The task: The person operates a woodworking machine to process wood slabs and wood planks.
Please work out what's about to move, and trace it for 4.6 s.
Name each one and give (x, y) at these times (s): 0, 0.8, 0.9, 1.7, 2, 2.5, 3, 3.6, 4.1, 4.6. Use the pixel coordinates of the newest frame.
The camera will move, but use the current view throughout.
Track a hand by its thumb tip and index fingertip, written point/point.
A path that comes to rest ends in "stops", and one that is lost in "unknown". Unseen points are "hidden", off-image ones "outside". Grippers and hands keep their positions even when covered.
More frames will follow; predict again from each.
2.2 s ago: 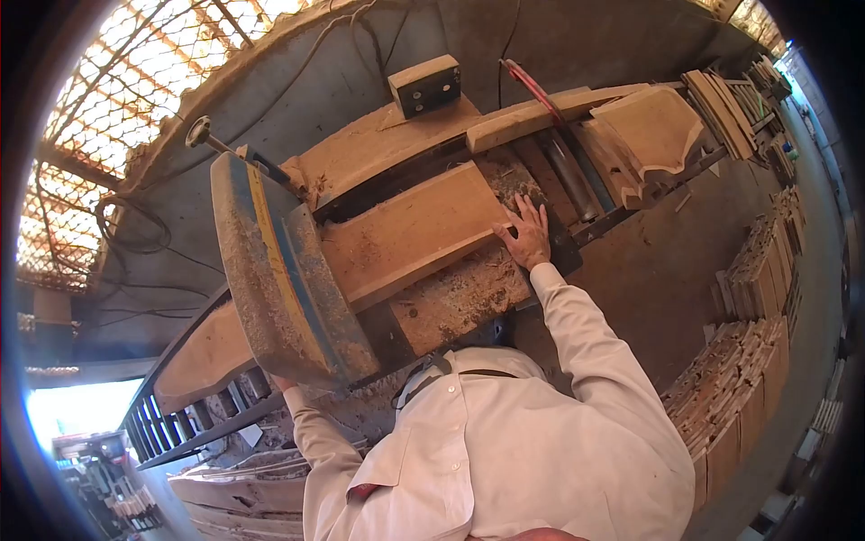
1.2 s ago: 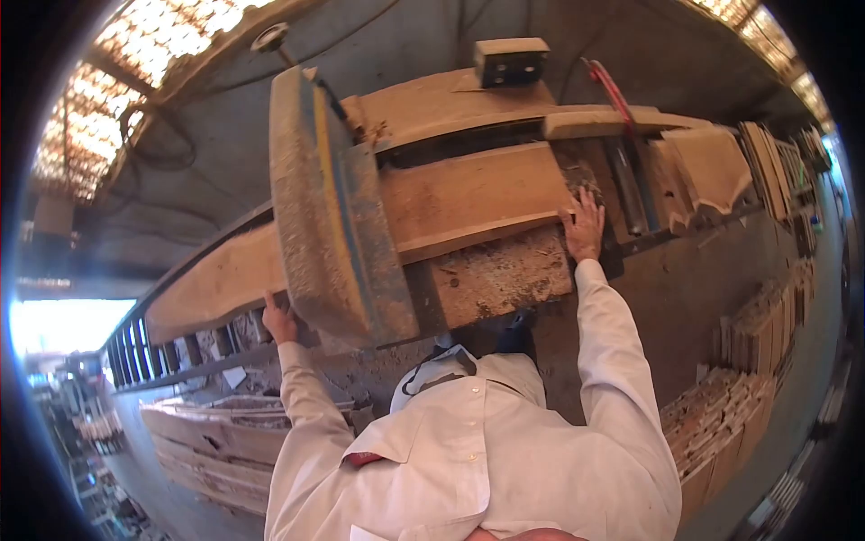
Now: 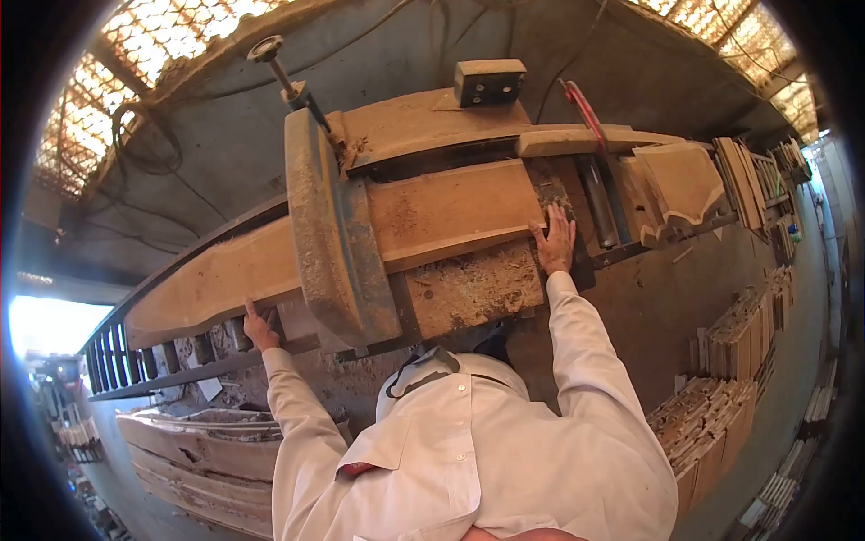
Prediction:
long wood slab: (247, 270) (234, 279) (239, 273) (221, 283) (210, 289) (198, 301) (219, 288) (246, 274) (391, 222) (393, 224)
short wood plank: hidden hidden (457, 207) (515, 232) (599, 195) (692, 170) stops
left hand: (247, 300)/(256, 302) (246, 301)/(253, 303) (245, 300)/(254, 304) (265, 309)/(247, 300) (268, 311)/(246, 298) (255, 306)/(255, 298) (273, 302)/(271, 303) (245, 303)/(255, 307) (278, 299)/(275, 294) (294, 301)/(292, 295)
right hand: (532, 224)/(553, 205) (463, 246)/(451, 250) (452, 237)/(442, 236) (534, 268)/(537, 259) (679, 230)/(669, 222) (669, 206)/(696, 204) (622, 223)/(639, 211) (519, 246)/(543, 221) (525, 227)/(540, 210) (539, 222)/(548, 216)

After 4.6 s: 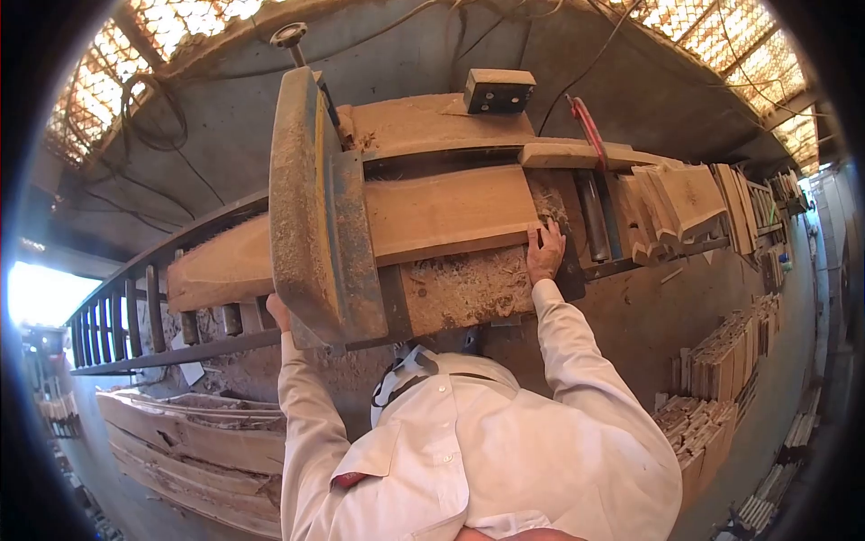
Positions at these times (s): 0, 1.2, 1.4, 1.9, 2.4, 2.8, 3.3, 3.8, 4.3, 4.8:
long wood slab: (392, 219) (395, 217) (382, 223) (385, 224) (421, 213) (411, 213) (390, 215) (247, 262) (242, 258) (233, 260)
short wood plank: hidden hidden hidden hidden hidden hidden hidden hidden (449, 218) (485, 236)
left hand: (286, 287)/(285, 281) (253, 277)/(262, 286) (260, 285)/(256, 282) (259, 292)/(250, 286) (259, 298)/(243, 278) (263, 296)/(248, 284) (246, 289)/(252, 289) (246, 286)/(247, 285) (244, 286)/(250, 287) (254, 296)/(246, 286)
right hand: (533, 229)/(543, 225) (531, 230)/(540, 223) (531, 231)/(537, 229) (531, 231)/(537, 226) (538, 233)/(551, 226) (538, 234)/(550, 229) (534, 229)/(546, 224) (478, 243)/(464, 244) (464, 238)/(463, 237) (512, 283)/(515, 253)

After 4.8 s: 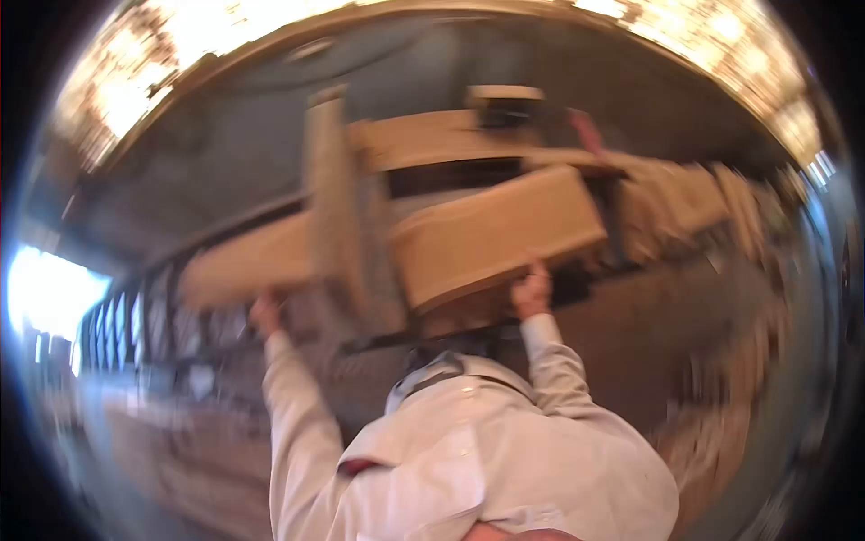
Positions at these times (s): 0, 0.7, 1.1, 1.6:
long wood slab: (250, 264) (231, 270) (234, 264) (283, 259)
short wood plank: (497, 233) (694, 209) (698, 203) (682, 202)
left hand: (270, 300)/(262, 290) (261, 284)/(268, 285) (267, 288)/(258, 278) (313, 288)/(309, 292)
right hand: (523, 281)/(526, 252) (688, 212)/(703, 217) (667, 214)/(679, 213) (478, 266)/(482, 251)

